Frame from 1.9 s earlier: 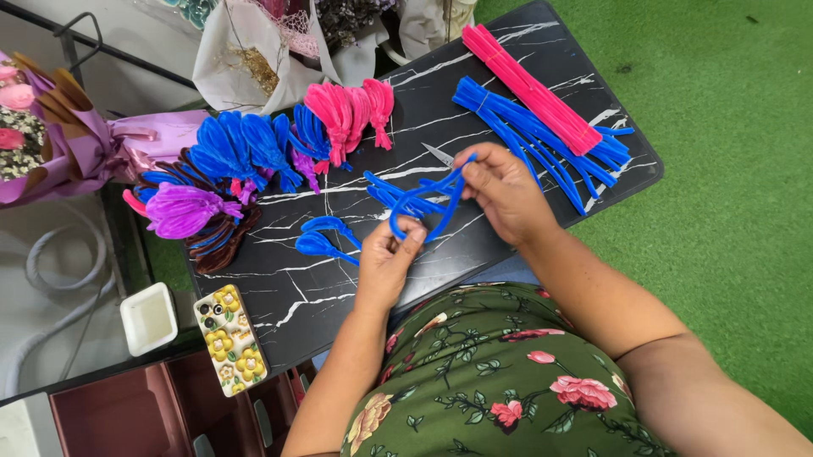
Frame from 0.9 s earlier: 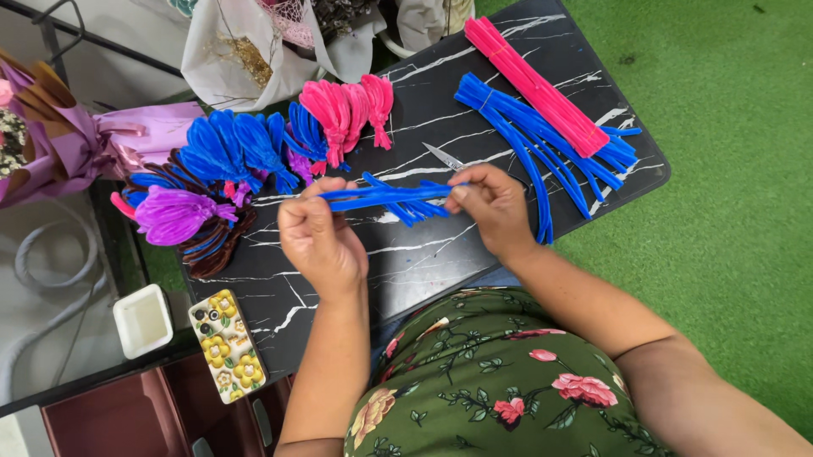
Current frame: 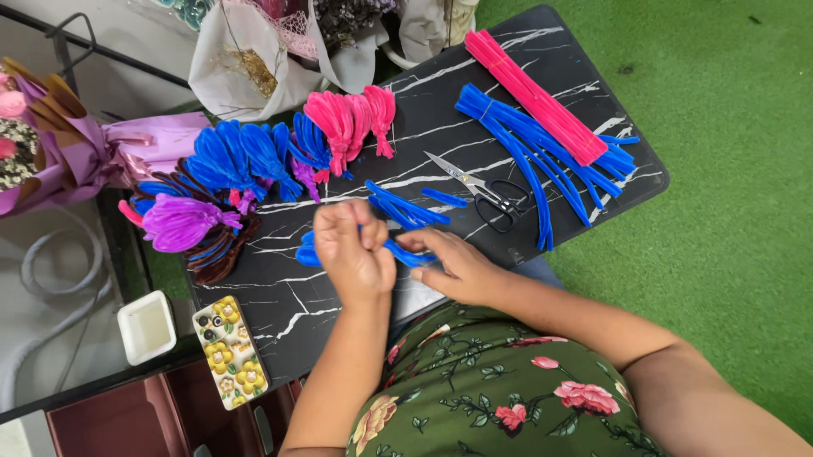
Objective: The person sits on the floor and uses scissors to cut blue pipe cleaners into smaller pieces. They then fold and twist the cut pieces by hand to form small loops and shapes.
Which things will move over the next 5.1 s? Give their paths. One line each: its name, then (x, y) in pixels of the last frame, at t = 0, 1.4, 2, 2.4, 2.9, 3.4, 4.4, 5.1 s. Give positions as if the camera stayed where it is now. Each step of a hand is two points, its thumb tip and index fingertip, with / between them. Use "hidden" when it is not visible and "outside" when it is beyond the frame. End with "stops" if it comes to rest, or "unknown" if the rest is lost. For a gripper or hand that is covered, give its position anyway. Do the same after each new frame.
blue pipe cleaner: (396, 250) (370, 235) (354, 251) (354, 253) (365, 253) (431, 241) (366, 248) (360, 230)
blue pipe cleaner: hidden hidden hidden hidden (533, 152) (480, 150) (419, 201) (388, 196)
left hand: (340, 202)/(343, 219) (345, 219)/(366, 226) (300, 233)/(320, 241) (304, 230)/(323, 237) (333, 226)/(350, 229) (466, 237)/(468, 209) (389, 227)/(389, 225) (381, 209)/(382, 210)
right hand: (409, 272)/(400, 239) (406, 250)/(402, 262) (508, 160)/(512, 148) (512, 155)/(515, 145) (537, 143)/(532, 132) (524, 184)/(513, 172) (446, 254)/(449, 250) (424, 251)/(426, 239)

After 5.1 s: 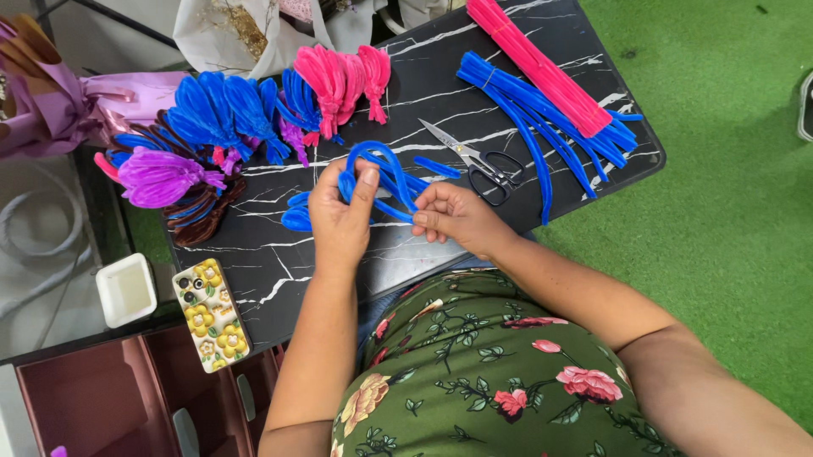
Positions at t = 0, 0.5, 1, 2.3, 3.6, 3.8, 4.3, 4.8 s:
black-handled scissors: (474, 159) (474, 159) (474, 159) (469, 154) (448, 231) (447, 226) (445, 228) (430, 242)
blue pipe cleaner: (348, 188) (318, 195) (366, 205) (384, 214) (397, 204) (411, 217) (415, 205) (364, 252)
blue pipe cleaner: (379, 152) (368, 187) (364, 196) (399, 201) (501, 133) stops
left hand: (370, 167)/(372, 169) (320, 159)/(325, 163) (326, 157)/(334, 158) (397, 180)/(405, 174) (398, 175)/(411, 157) (417, 190)/(432, 176) (425, 207)/(446, 194) (369, 257)/(388, 251)
right hand: (414, 218)/(417, 207) (418, 222)/(418, 207) (405, 242)/(400, 236) (489, 184)/(484, 165) (473, 268)/(457, 232) (464, 259)/(453, 223) (449, 248)/(444, 222) (452, 267)/(445, 236)

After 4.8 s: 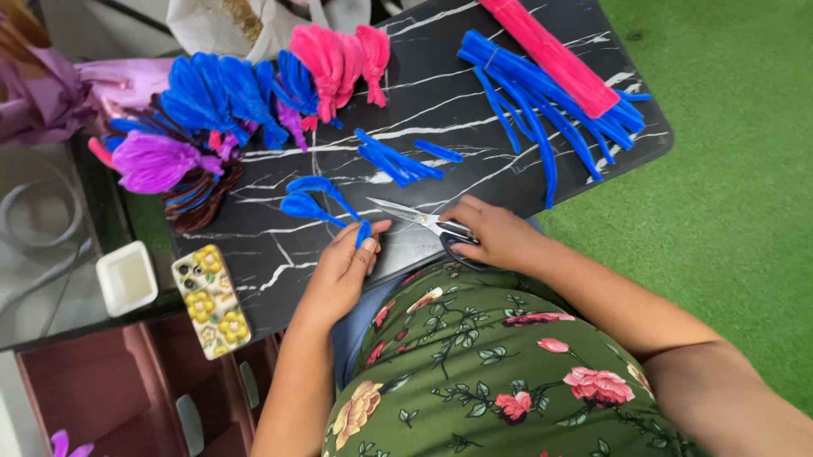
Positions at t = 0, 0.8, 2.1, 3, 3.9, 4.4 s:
blue pipe cleaner: (363, 234) (405, 245) (403, 216) (406, 223) (438, 133) (438, 133)
short blue pipe cleaner piece: hidden (394, 239) (371, 239) (378, 234) (412, 225) (397, 194)
left hand: (369, 240)/(389, 234) (402, 239)/(420, 227) (385, 208)/(388, 207) (384, 207)/(393, 199) (425, 225)/(431, 213) (395, 212)/(390, 204)
right hand: (455, 251)/(447, 219) (427, 234)/(428, 233) (424, 223)/(420, 223) (427, 231)/(426, 236) (431, 210)/(425, 211) (436, 188)/(435, 182)

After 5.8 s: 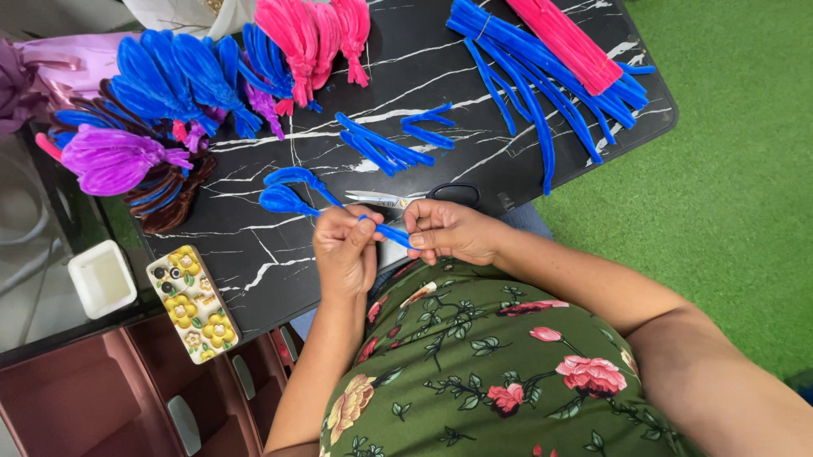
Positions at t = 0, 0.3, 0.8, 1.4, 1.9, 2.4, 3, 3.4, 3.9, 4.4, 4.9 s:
blue pipe cleaner: (429, 116) (429, 116) (429, 116) (422, 97) (423, 102) (403, 98) stops
blue pipe cleaner: (499, 91) (499, 91) (499, 91) (499, 91) (441, 73) (446, 88) (452, 87) stops
short blue pipe cleaner piece: (389, 232) (385, 197) (425, 112) (430, 91) (428, 93) (409, 91) (416, 96) stops
short folded blue pipe cleaner: (428, 136) (428, 136) (428, 136) (419, 102) (419, 108) (400, 104) stops
bunch of cut blue pipe cleaners: (381, 146) (381, 146) (381, 146) (381, 146) (381, 146) (381, 146) (381, 146) (352, 139) (360, 179) (387, 196) (362, 191)
left hand: (371, 220)/(356, 224) (359, 205)/(336, 190) (376, 236)/(374, 233) (372, 238)/(372, 236) (376, 236)/(376, 234) (377, 236)/(377, 234) (368, 238)/(367, 235) (367, 233)/(364, 229) (355, 178)/(358, 151) (383, 188)/(386, 173) (376, 180)/(371, 177)
right hand: (411, 244)/(409, 232) (415, 210)/(409, 191) (427, 139)/(430, 111) (427, 115)/(433, 89) (431, 120)/(428, 84) (410, 126)/(410, 85) (360, 186)/(351, 161) (374, 157)/(369, 144) (364, 206)/(362, 169) (387, 159)/(384, 141) (389, 178)/(382, 155)

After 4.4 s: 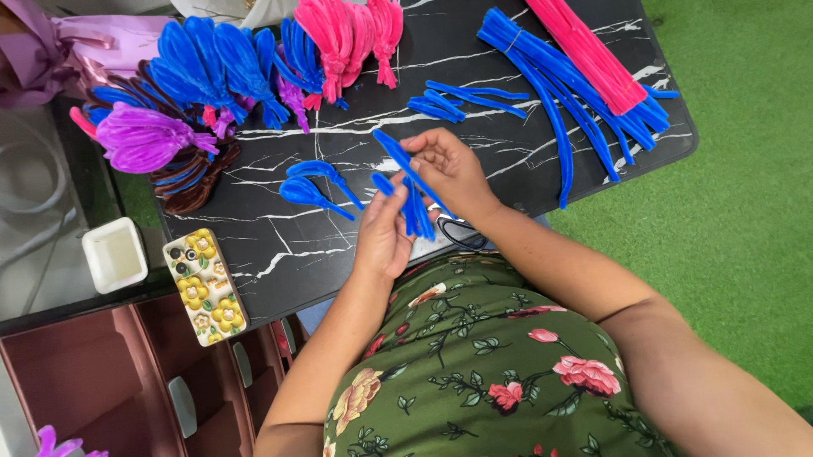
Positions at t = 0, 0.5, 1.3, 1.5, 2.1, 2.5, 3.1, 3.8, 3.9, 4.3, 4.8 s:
bunch of cut blue pipe cleaners: (409, 197) (387, 194) (403, 209) (397, 204) (404, 197) (369, 192) (452, 190) (455, 199) (454, 201) (397, 185) (398, 171)
small bunch of folded blue pipe cleaners: hidden hidden hidden hidden hidden (468, 160) (512, 177) (485, 176) (481, 176) (468, 175) (468, 180)
left hand: (403, 189)/(407, 175) (397, 180)/(393, 177) (408, 199)/(415, 174) (399, 190)/(407, 163) (395, 182)/(403, 149) (350, 176)/(339, 155) (423, 201)/(416, 185) (448, 233)/(446, 226) (448, 237)/(448, 229) (429, 217)/(424, 204) (420, 206)/(416, 195)
right hand: (410, 160)/(409, 143) (411, 179)/(406, 157) (420, 187)/(422, 161) (417, 187)/(423, 162) (401, 208)/(402, 172) (475, 173)/(473, 146) (445, 180)/(434, 175) (443, 182)/(433, 181) (442, 184)/(434, 181) (468, 180)/(469, 161) (487, 177)/(490, 171)

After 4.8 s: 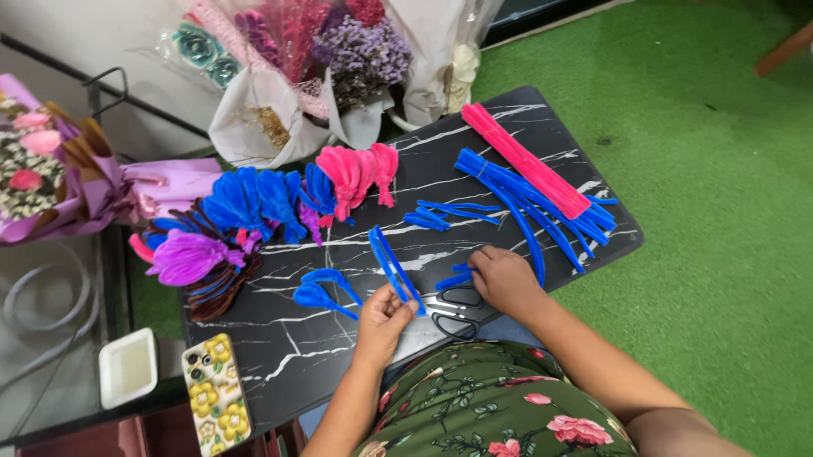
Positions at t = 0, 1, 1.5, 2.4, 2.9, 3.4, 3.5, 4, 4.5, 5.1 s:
bunch of cut blue pipe cleaners: (395, 269) (439, 253) (407, 234) (398, 240) (395, 237) (399, 235) (400, 235) (403, 238) (392, 238) (391, 240)
small bunch of folded blue pipe cleaners: (457, 277) (454, 273) (457, 265) (463, 250) (455, 274) (440, 280) (442, 278) (434, 279) (432, 270) (427, 269)
left hand: (416, 301)/(413, 291) (446, 285)/(443, 278) (428, 270)/(421, 261) (418, 270)/(387, 233) (424, 263)/(418, 242) (428, 262)/(426, 243) (429, 263)/(427, 244) (429, 264)/(431, 247) (420, 262)/(415, 242) (415, 263)/(411, 242)
right hand: (473, 273)/(475, 268) (459, 286)/(452, 264) (464, 273)/(454, 249) (460, 254)/(451, 248) (439, 269)/(438, 259) (438, 275)/(434, 269) (439, 274)/(433, 266) (435, 277)/(428, 267) (432, 273)/(424, 244) (430, 280)/(427, 275)

